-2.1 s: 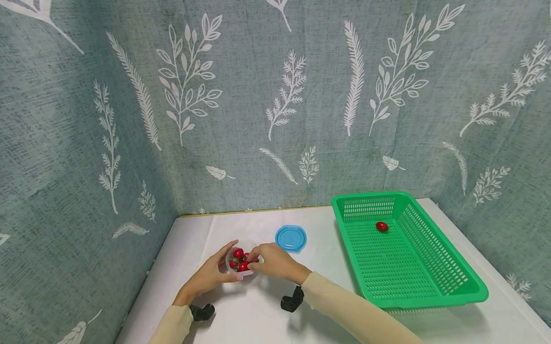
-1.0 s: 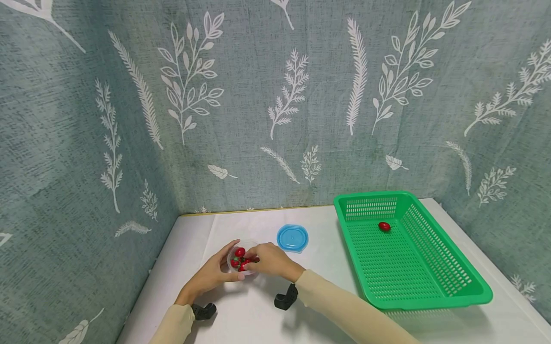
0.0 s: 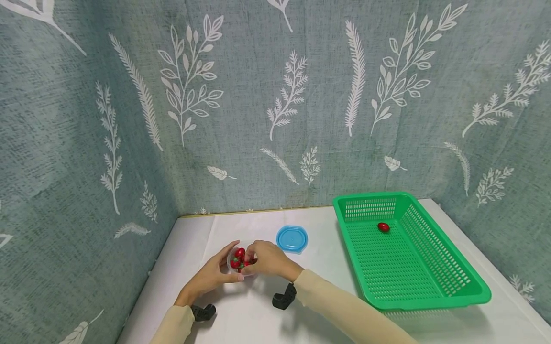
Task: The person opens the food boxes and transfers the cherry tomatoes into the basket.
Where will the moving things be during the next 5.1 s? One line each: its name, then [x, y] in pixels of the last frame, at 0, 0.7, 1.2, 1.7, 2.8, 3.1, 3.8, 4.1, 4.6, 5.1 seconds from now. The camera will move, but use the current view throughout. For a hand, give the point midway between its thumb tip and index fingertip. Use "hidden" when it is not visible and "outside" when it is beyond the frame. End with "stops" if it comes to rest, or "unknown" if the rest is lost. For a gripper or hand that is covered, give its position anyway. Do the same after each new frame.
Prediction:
small cherry tomato: hidden hidden hidden [249, 261] [250, 257] [254, 251] [269, 236] [279, 233] [295, 226] [312, 220]
right hand: [239, 267] [236, 264] [242, 257] [243, 260] [244, 257] [248, 251] [262, 237] [271, 234] [286, 227] [304, 221]

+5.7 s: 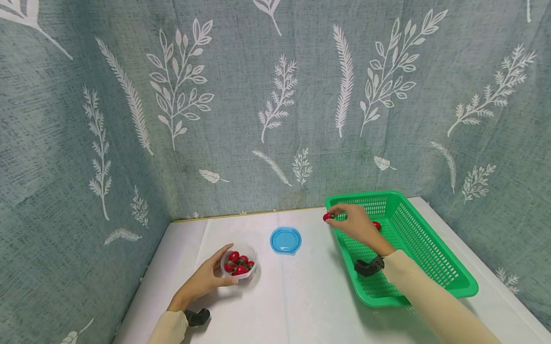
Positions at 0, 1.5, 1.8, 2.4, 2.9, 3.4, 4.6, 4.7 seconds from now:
small cherry tomato: [327, 217] [366, 222] [369, 223] [372, 232] [360, 240] stops
right hand: [319, 219] [357, 224] [360, 225] [365, 224] [355, 221] [333, 219] [280, 235] [276, 237]

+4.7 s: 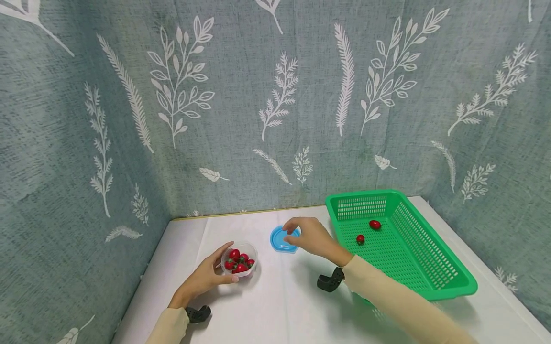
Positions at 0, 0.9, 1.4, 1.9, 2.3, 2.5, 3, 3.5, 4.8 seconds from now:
large cherry tomato with green stem: [241, 268] [241, 268] [241, 268] [241, 268] [240, 268] [240, 268] [241, 268] [241, 266] [251, 251]
right hand: [276, 235] [246, 253] [239, 260] [236, 263] [235, 266] [234, 267] [235, 268] [235, 268] [242, 253]

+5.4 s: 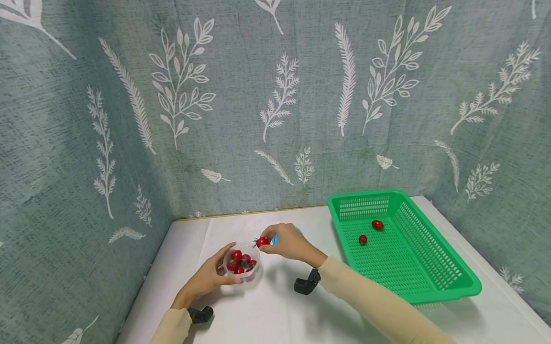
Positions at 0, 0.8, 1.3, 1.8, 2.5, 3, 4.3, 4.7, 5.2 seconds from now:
large cherry tomato with green stem: [263, 242] [281, 233] [297, 227] [316, 222] [344, 219] [360, 221] [375, 234] [399, 251] [399, 251]
right hand: [253, 245] [272, 235] [287, 229] [306, 223] [333, 220] [349, 221] [369, 225] [362, 223] [336, 220]

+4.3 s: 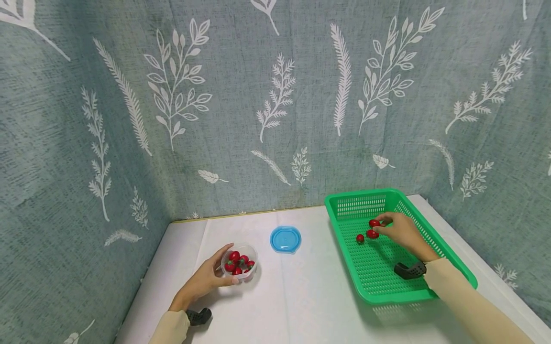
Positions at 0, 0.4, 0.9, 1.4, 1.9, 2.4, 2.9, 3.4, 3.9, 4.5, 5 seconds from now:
large cherry tomato with green stem: [372, 233] [396, 250] stops
right hand: [366, 224] [360, 222] [334, 219] [314, 223] [293, 228] [272, 235] [250, 245] [239, 254] [232, 258] [226, 260] [226, 270]

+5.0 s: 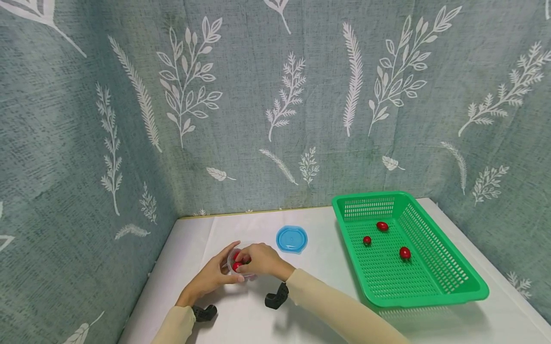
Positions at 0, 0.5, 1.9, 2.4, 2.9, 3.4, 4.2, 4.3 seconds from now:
oval cherry tomato: [237, 266] [239, 265] [244, 259] [251, 250] [261, 239] [276, 233] [311, 224] [313, 224]
right hand: [232, 267] [230, 268] [237, 261] [243, 252] [252, 242] [267, 236] [302, 226] [304, 226]

